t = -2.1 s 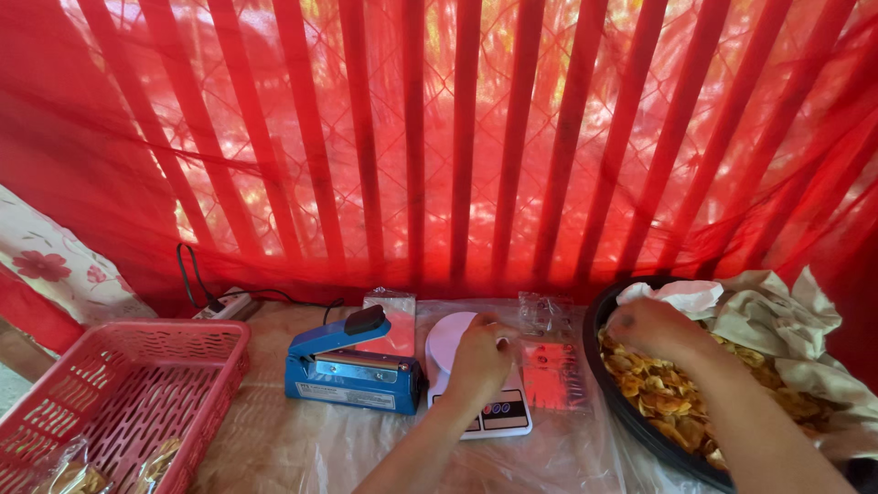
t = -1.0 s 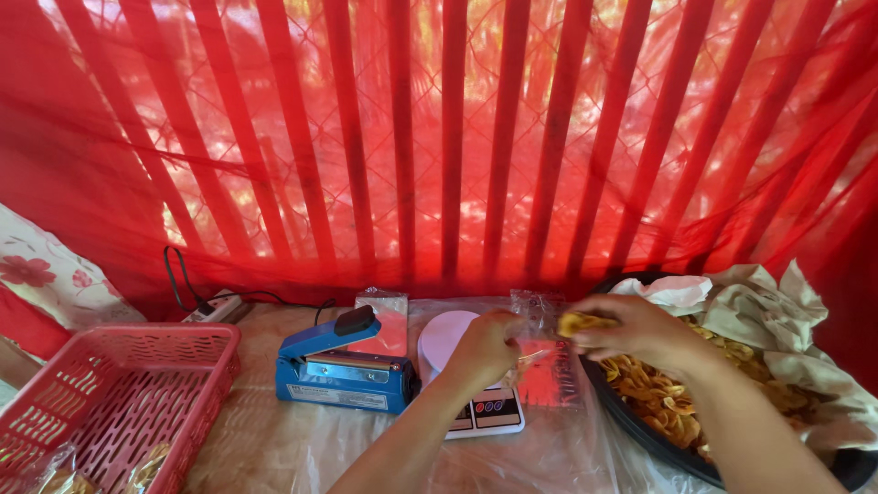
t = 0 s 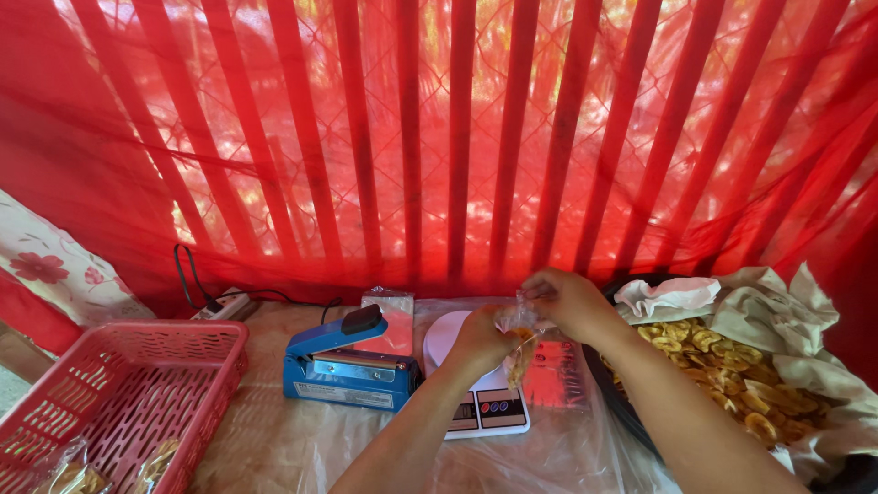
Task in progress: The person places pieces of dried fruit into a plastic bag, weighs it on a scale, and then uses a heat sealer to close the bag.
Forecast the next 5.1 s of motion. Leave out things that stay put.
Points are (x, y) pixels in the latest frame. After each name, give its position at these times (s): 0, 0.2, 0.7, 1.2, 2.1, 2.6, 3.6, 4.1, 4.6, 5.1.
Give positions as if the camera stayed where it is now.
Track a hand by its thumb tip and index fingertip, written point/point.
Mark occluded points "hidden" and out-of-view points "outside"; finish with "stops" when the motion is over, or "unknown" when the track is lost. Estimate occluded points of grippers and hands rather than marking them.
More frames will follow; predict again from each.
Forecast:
clear plastic bag of banana chips: (519, 346) (516, 347) (513, 342) (521, 351) (516, 339) (519, 338) (488, 346) (492, 349) (504, 350) (507, 354)
handful of banana chips: hidden hidden (622, 348) (530, 336) hidden hidden hidden hidden hidden hidden
handful of banana chips: hidden hidden hidden hidden hidden hidden hidden hidden (601, 317) (523, 319)
left hand: (520, 338)/(531, 328) (511, 337)/(520, 316) (507, 339)/(509, 304) (515, 345)/(517, 312) (504, 342)/(508, 311) (509, 346)/(515, 315) (476, 331)/(492, 303) (485, 336)/(495, 305) (496, 343)/(502, 312) (505, 342)/(510, 315)
right hand: (530, 306)/(526, 291) (597, 317)/(596, 317) (601, 354)/(600, 336) (535, 336)/(537, 325) (613, 371)/(609, 355) (613, 316)/(607, 308) (653, 397)/(631, 364) (636, 385)/(626, 371) (607, 315)/(605, 310) (520, 314)/(518, 308)

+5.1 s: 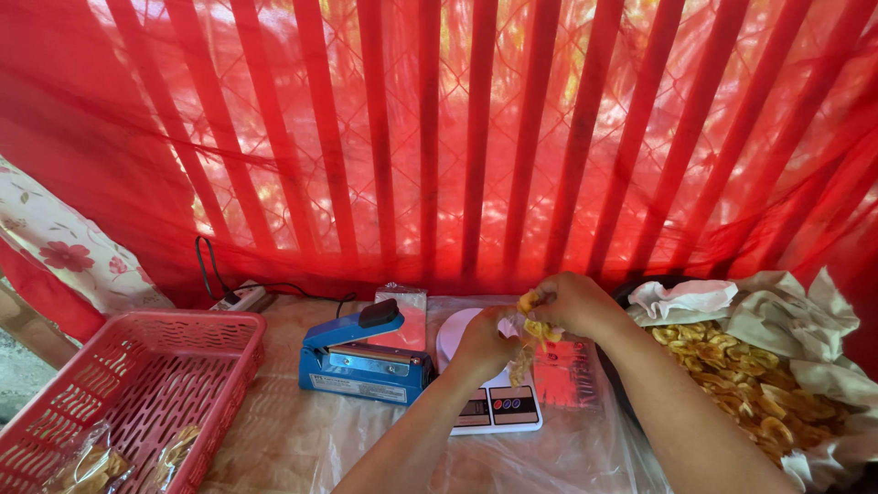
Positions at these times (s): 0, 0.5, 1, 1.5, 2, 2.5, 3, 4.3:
clear plastic bag of banana chips: (520, 353) (520, 351) (518, 348) (519, 351) (512, 348) (506, 355) (496, 351) (497, 379)
handful of banana chips: (536, 318) (524, 299) (526, 302) (525, 334) hidden hidden hidden hidden
single banana chip: hidden (591, 388) (591, 388) (591, 388) (571, 366) (552, 345) hidden hidden
left hand: (518, 340)/(523, 314) (520, 336)/(521, 312) (515, 335)/(514, 306) (519, 340)/(520, 311) (512, 332)/(515, 305) (506, 345)/(510, 314) (497, 337)/(493, 307) (479, 359)/(506, 347)
right hand: (534, 313)/(531, 307) (524, 303)/(529, 297) (527, 305)/(531, 299) (520, 317)/(519, 316) (565, 367)/(554, 342) (558, 355)/(554, 349) (583, 385)/(583, 380) (532, 351)/(531, 347)

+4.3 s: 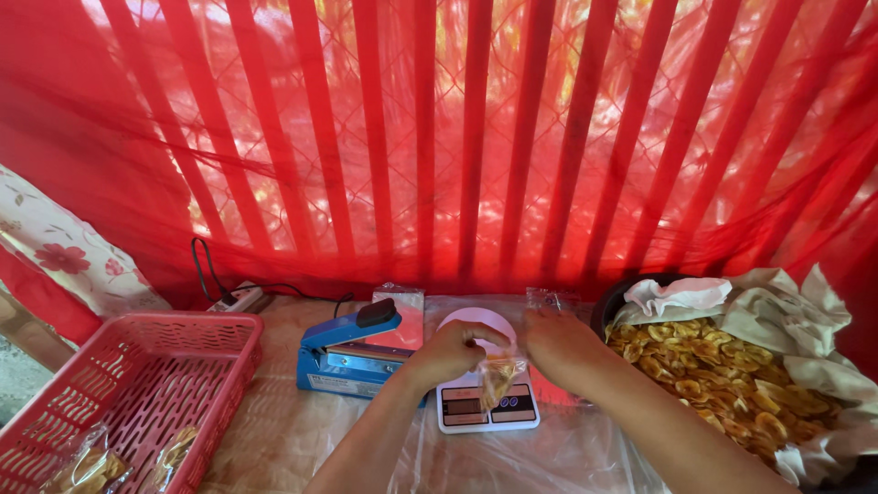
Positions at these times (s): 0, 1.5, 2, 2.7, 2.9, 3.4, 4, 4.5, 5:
clear plastic bag of banana chips: (497, 377) (499, 339) (484, 324) stops
left hand: (479, 358)/(506, 346) (476, 320)/(498, 314) (469, 344)/(498, 329) (453, 374)/(468, 356) (451, 382)/(467, 358) (446, 381)/(461, 357) stops
right hand: (532, 349)/(531, 345) (522, 327)/(524, 318) (514, 363)/(505, 348) (555, 382)/(547, 368) (613, 360)/(601, 343) (665, 382)/(663, 382) (487, 426)/(484, 414) (622, 335)/(620, 333) (665, 360)/(663, 358)

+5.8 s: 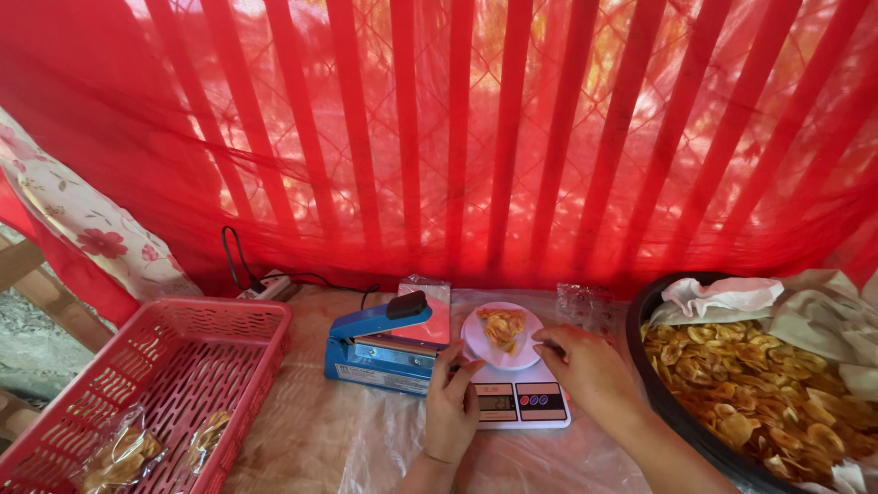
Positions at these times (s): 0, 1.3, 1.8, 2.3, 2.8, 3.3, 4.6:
clear plastic bag of banana chips: (502, 329) (502, 331) (515, 350) (519, 326) (504, 339) (506, 341) (535, 357)
left hand: (465, 386)/(479, 362) (491, 367)/(499, 352) (484, 340)/(491, 329) (480, 333)/(485, 322) (489, 388)/(500, 368) (483, 380)/(497, 361) (501, 347)/(499, 337)
right hand: (539, 352)/(537, 337) (548, 375)/(520, 347) (565, 344)/(560, 337) (559, 328)/(549, 310) (555, 391)/(541, 368) (592, 388)/(584, 371) (564, 354)/(559, 342)

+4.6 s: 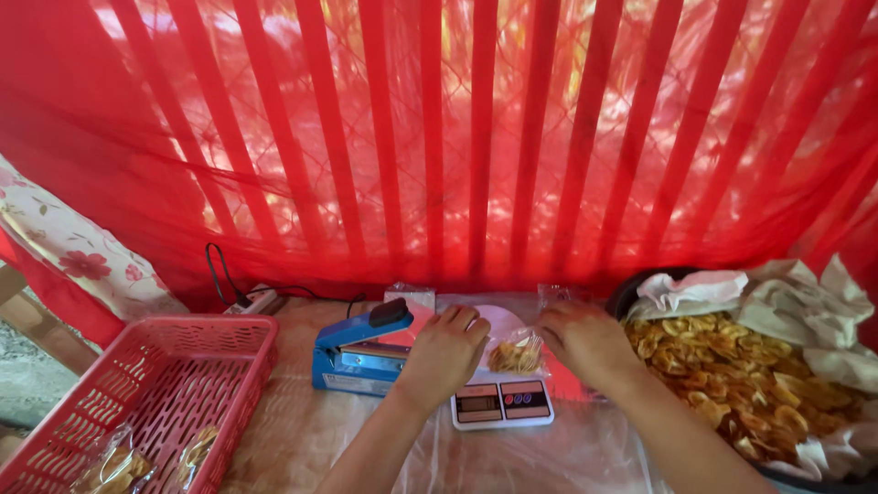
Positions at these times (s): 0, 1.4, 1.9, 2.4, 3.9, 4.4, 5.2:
clear plastic bag of banana chips: (516, 354) (494, 355) (490, 353) (494, 359) (532, 360) (520, 368) (512, 372)
left hand: (482, 345)/(479, 336) (476, 337)/(483, 337) (468, 336)/(482, 337) (473, 340)/(478, 338) (504, 358)/(508, 352) (500, 350)/(501, 348) (490, 342)/(493, 346)
right hand: (542, 349)/(538, 338) (531, 356)/(523, 355) (534, 358)/(532, 356) (538, 354)/(533, 344) (566, 342)/(559, 337) (554, 349)/(547, 344) (541, 350)/(531, 346)

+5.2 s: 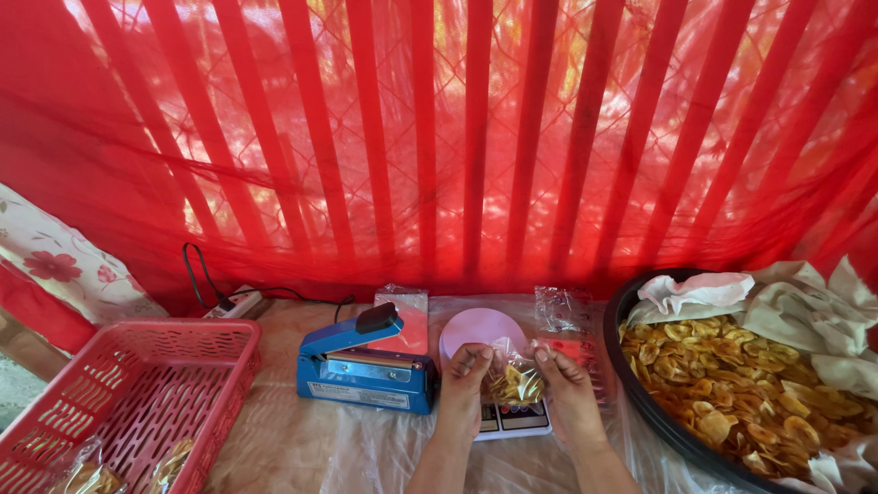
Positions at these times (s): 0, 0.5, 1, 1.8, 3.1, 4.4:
clear plastic bag of banana chips: (513, 379) (516, 381) (508, 373) (491, 371) (482, 365) (485, 366)
left hand: (489, 347)/(493, 351) (484, 350)/(493, 351) (485, 338)/(488, 343) (460, 334)/(467, 337) (321, 385)/(296, 379) (445, 348)/(464, 344)
right hand: (543, 354)/(533, 351) (551, 355)/(536, 352) (538, 337)/(524, 340) (512, 341)/(500, 340) (498, 336)/(488, 336) (534, 386)/(529, 378)

